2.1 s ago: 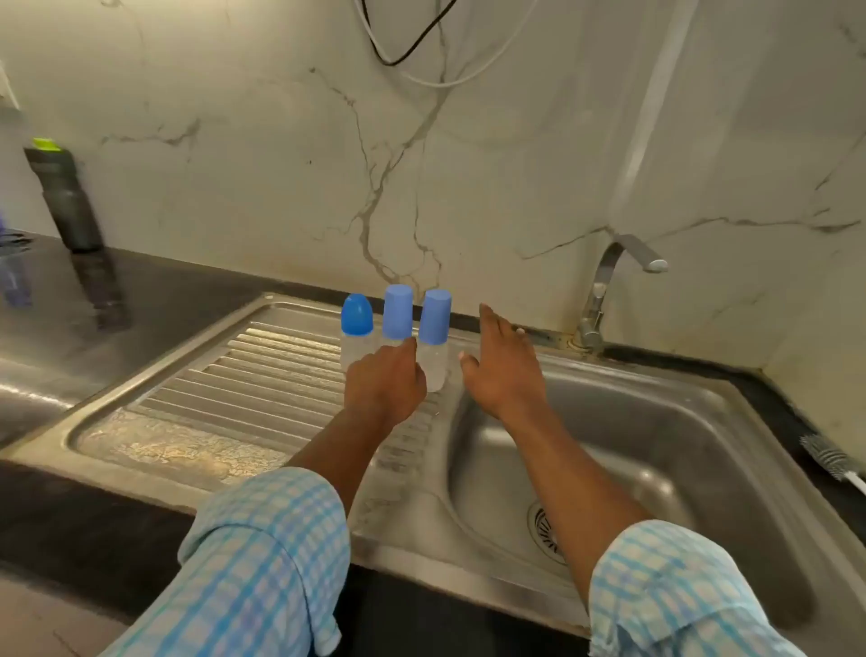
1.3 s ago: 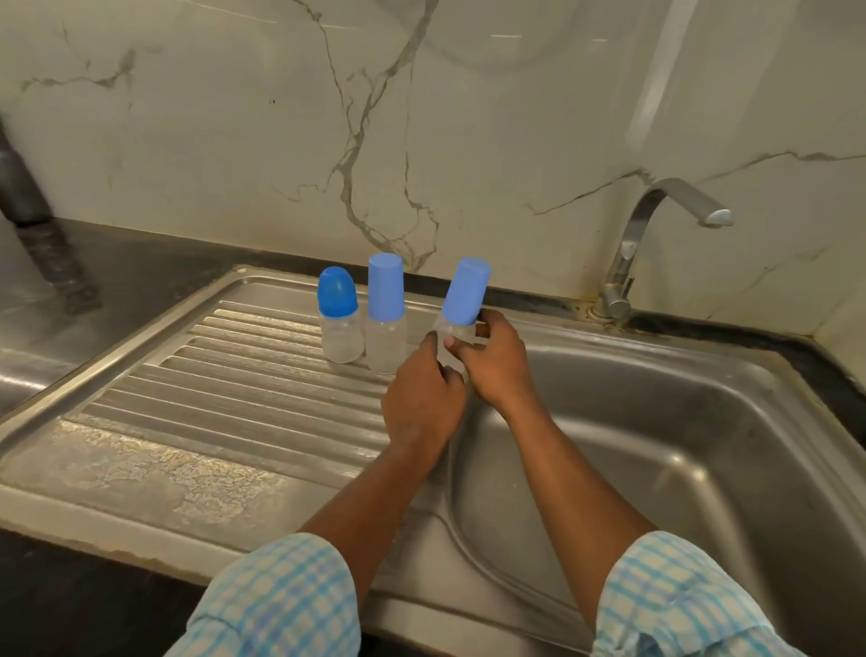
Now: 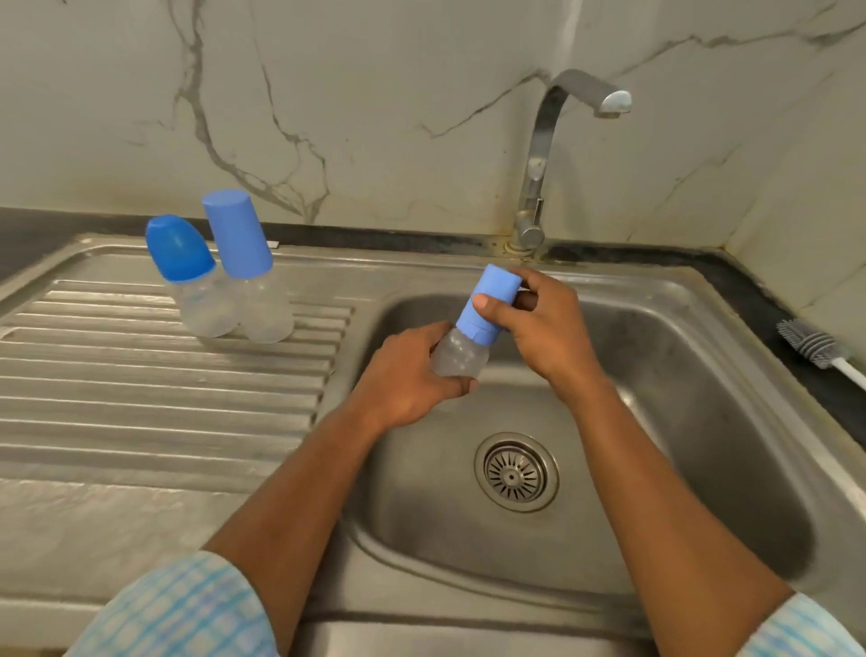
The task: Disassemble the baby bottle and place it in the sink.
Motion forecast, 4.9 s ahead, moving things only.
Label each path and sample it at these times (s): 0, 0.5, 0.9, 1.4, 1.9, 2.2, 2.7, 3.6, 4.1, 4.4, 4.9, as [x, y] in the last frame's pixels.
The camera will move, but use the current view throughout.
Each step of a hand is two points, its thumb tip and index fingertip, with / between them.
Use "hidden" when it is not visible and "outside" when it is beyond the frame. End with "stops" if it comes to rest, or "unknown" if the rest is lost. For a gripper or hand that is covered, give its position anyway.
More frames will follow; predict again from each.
small clear baby bottle body: [460, 356] [422, 332] [420, 332] [421, 331] [449, 342] [461, 341] [482, 346] [468, 346] [464, 346] [469, 348] [474, 358]
small periwinkle bottle cap: [492, 298] [508, 315] [444, 397] [443, 407] stops
periwinkle screw ring: [475, 329] [429, 304] [424, 299] [427, 302] [459, 307] [477, 306] [500, 304] [482, 310] [476, 312] [485, 315] [517, 296]
clear silicone nipple: hidden [437, 280] [431, 274] [435, 277] [470, 283] [488, 286] [511, 283] [492, 289] [487, 290] [497, 296] [525, 279]
left hand: [479, 385]/[467, 346] [442, 351]/[414, 313] [440, 342]/[411, 306] [444, 347]/[416, 304] [473, 359]/[440, 314] [493, 364]/[458, 314] [506, 371]/[478, 320] [493, 376]/[468, 332] [488, 377]/[461, 342] [490, 382]/[470, 347] [483, 383]/[461, 344]
right hand: [477, 299]/[491, 276] [491, 322]/[517, 293] [453, 412]/[451, 384] [473, 341]/[482, 314] [476, 314]/[496, 296] [458, 314]/[483, 303] [469, 305]/[497, 314] [464, 324]/[498, 269] [470, 321]/[497, 272] [475, 328]/[497, 274] [508, 305]/[538, 250]

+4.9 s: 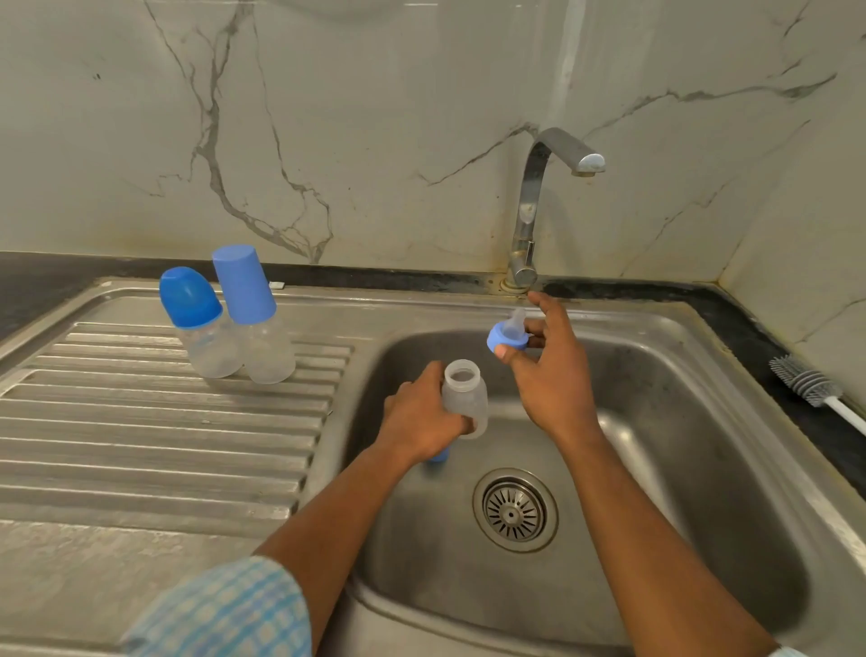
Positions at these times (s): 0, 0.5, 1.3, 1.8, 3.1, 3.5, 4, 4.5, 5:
small clear baby bottle body: [465, 400] [480, 418] [476, 430] stops
periwinkle screw ring: [507, 339] [515, 338] [513, 345] [488, 372] [478, 379] [475, 373] [477, 375] [516, 363] [553, 391]
clear silicone nipple: [516, 321] [516, 322] [513, 330] [508, 360] [493, 377] [494, 370] [459, 372] [474, 390] [518, 387]
left hand: [478, 422]/[457, 382] [488, 438]/[466, 399] [467, 453]/[456, 374] [495, 410]/[473, 352] [475, 392]/[480, 359] [470, 375]/[480, 362] [473, 377]/[477, 367] [476, 411]/[474, 384] [528, 390]/[510, 380]
right hand: [500, 346]/[527, 293] [500, 344]/[532, 288] [494, 350]/[530, 291] [477, 380]/[498, 351] [489, 377]/[483, 363] [488, 376]/[488, 365] [481, 378]/[482, 350] [511, 370]/[529, 325] [541, 398]/[563, 359]

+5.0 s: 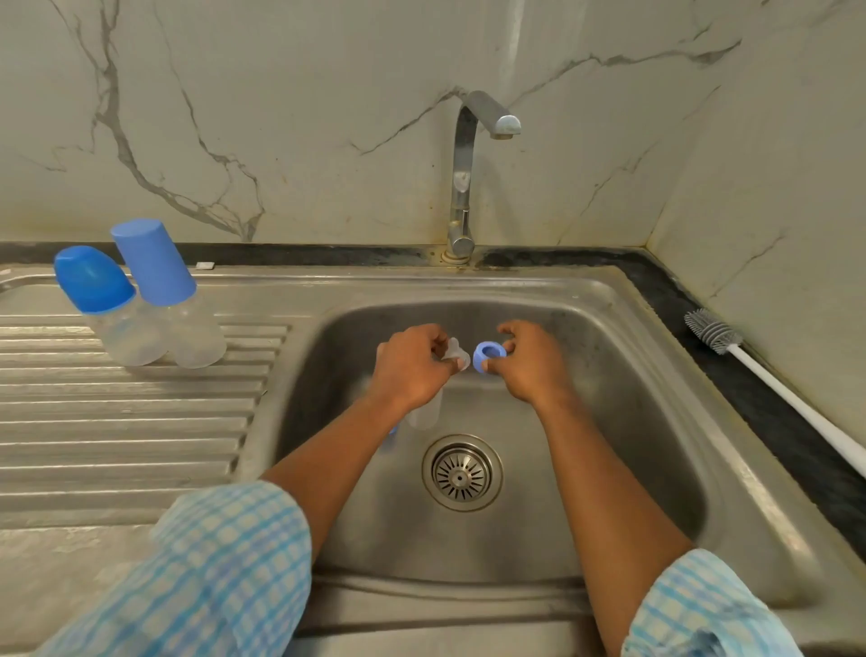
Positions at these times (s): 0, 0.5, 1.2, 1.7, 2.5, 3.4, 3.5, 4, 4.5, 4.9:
periwinkle screw ring: [489, 356] [494, 397] [498, 403] [498, 404] hidden [490, 415] stops
clear silicone nipple: [456, 355] hidden hidden [455, 403] stops
tall clear baby bottle body: [188, 332] [188, 332] [188, 332] [188, 332] [188, 332] [238, 320] [270, 325] [359, 378] [343, 387] [345, 368]
tall periwinkle bottle cap: [153, 259] [153, 259] [153, 259] [153, 259] [153, 259] [230, 246] [276, 252] [399, 337] [429, 335] [370, 448]
periwinkle screw ring: [169, 293] [169, 293] [169, 293] [169, 293] [169, 293] [233, 282] [273, 289] [378, 359] [368, 372] [352, 335]
clear silicone nipple: hidden hidden hidden hidden hidden hidden hidden hidden [392, 361] [363, 311]
left hand: [466, 357]/[450, 349] [469, 385]/[468, 364] [464, 388]/[464, 373] [482, 372]/[470, 358] [216, 338]/[214, 334] [244, 336]/[203, 305] [280, 339]/[240, 308] [373, 406]/[357, 347] [352, 411]/[350, 348] [359, 383]/[334, 324]
right hand: [481, 364]/[502, 325] [494, 407]/[502, 402] [506, 404]/[509, 402] [503, 404]/[501, 386] [391, 348]/[393, 324] [250, 338]/[247, 304] [282, 343]/[283, 313] [374, 346]/[411, 312] [417, 335]/[425, 302] [382, 468]/[373, 428]

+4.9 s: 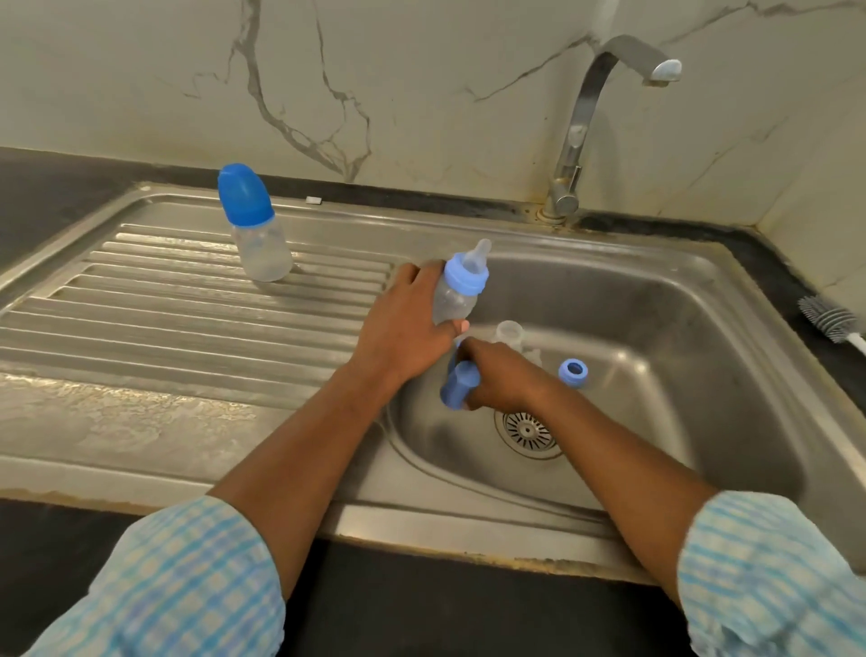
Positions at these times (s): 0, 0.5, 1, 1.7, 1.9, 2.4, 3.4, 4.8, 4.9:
tall clear baby bottle body: [452, 306] [458, 312] [481, 330] [498, 353] [497, 357] [493, 356] [492, 387] stops
tall periwinkle bottle cap: [460, 385] [446, 411] stops
periwinkle screw ring: [465, 275] [468, 280] [496, 289] [506, 301] [511, 309] [510, 315] [525, 277] [501, 302] [504, 303]
clear silicone nipple: [478, 253] [482, 259] [503, 265] [511, 275] [520, 284] [524, 294] [541, 261] [517, 298] [520, 301]
left hand: [466, 321]/[447, 264] [470, 328]/[451, 273] [511, 342]/[480, 314] [499, 371]/[510, 332] [512, 372]/[509, 337] [512, 378]/[499, 340] [489, 413]/[483, 360] [499, 310]/[500, 281] [502, 318]/[503, 282]
right hand: [467, 405]/[462, 368] [470, 410]/[451, 351] [468, 298]/[492, 288] [551, 298]/[552, 261] [498, 306]/[517, 261] [489, 325]/[508, 273] [508, 288]/[546, 222] [516, 307]/[517, 287] [517, 308]/[519, 292]

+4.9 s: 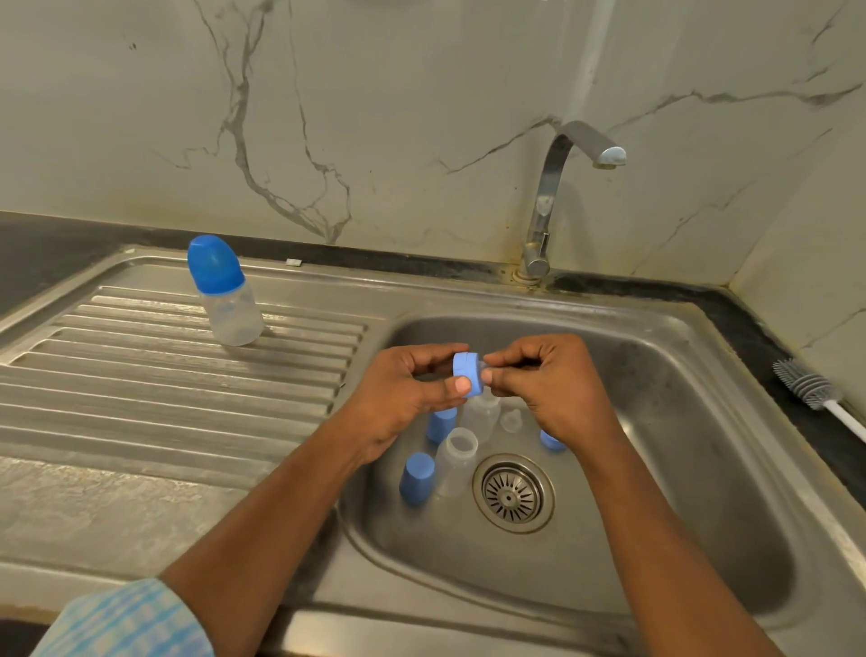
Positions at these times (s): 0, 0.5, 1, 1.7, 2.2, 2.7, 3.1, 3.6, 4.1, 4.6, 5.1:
periwinkle screw ring: [467, 373] [472, 360] [472, 366] [473, 364] [503, 358] [477, 505] [469, 523] [461, 524] stops
clear silicone nipple: [484, 370] [489, 357] [487, 360] [460, 360] [446, 368] hidden hidden hidden hidden hidden hidden
wide clear baby bottle body: [233, 316] [233, 316] [233, 316] [233, 316] [233, 316] [233, 316] [233, 316] [233, 316] [233, 316] [233, 316] [261, 298]
bright blue domed cap: [215, 263] [215, 263] [215, 263] [215, 263] [215, 263] [215, 263] [215, 263] [215, 263] [215, 263] [215, 263] [250, 249]
left hand: [466, 387]/[468, 349] [477, 377]/[475, 339] [482, 384]/[478, 341] [468, 350]/[482, 350] [449, 374]/[456, 359] [451, 496]/[447, 472] [411, 506]/[423, 497] [406, 518]/[421, 505] [357, 342]/[361, 355] [215, 327]/[183, 299] [260, 303]/[237, 279]
right hand: [481, 376]/[481, 362] [492, 358]/[482, 340] [488, 362]/[496, 347] [484, 370]/[476, 349] [503, 368]/[511, 330] [474, 515]/[495, 508] [474, 536]/[484, 516] [503, 522]/[514, 530] [497, 369]/[502, 361] [264, 319]/[279, 293] [266, 308]/[287, 284]

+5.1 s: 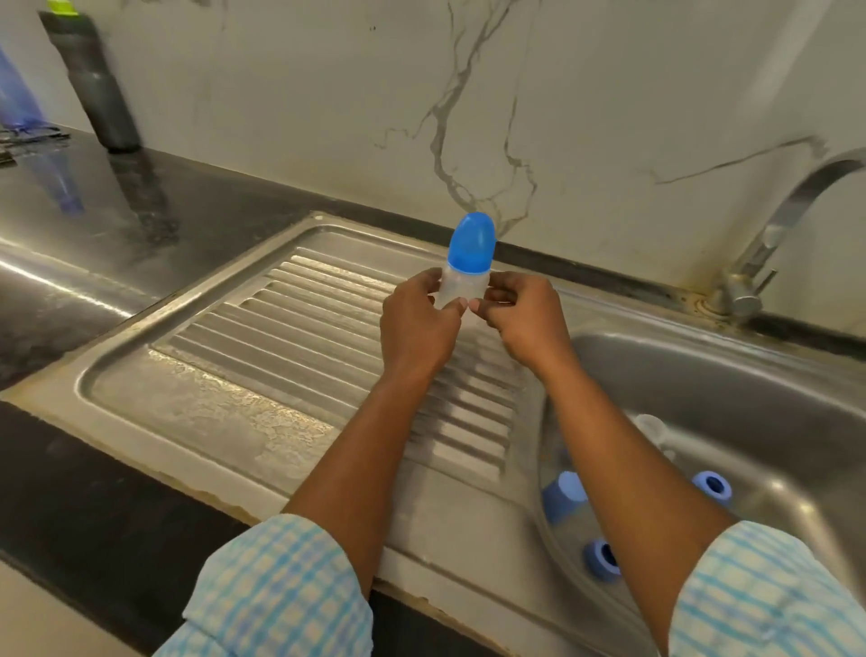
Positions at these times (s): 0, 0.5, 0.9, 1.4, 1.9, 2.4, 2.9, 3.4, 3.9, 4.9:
wide clear baby bottle body: [461, 289] [697, 383] [748, 472] [708, 507] [722, 488] [746, 488] [764, 496] [777, 506] [766, 500] [765, 518]
bright blue domed cap: [472, 241] [761, 327] [857, 468] outside [811, 556] [813, 582] [826, 586] stops
sky-blue screw ring with nipple: hidden hidden hidden [745, 515] [760, 481] [779, 468] [794, 446] [804, 457] [791, 450] [844, 435]
left hand: [464, 294]/[442, 266] [733, 421]/[708, 369] [766, 514]/[740, 447] [691, 523]/[718, 487] [721, 522]/[717, 463] [751, 520]/[730, 471] [805, 520]/[746, 460] [784, 539]/[795, 475] [796, 532]/[773, 472] [768, 568]/[757, 503]
right hand: [467, 299]/[482, 278] [706, 400]/[717, 384] [807, 457]/[816, 442] [829, 540]/[812, 481] [811, 569]/[778, 520] [816, 566]/[793, 508] [756, 450]/[779, 437] [804, 492]/[814, 401] [785, 473]/[820, 390] [812, 446]/outside

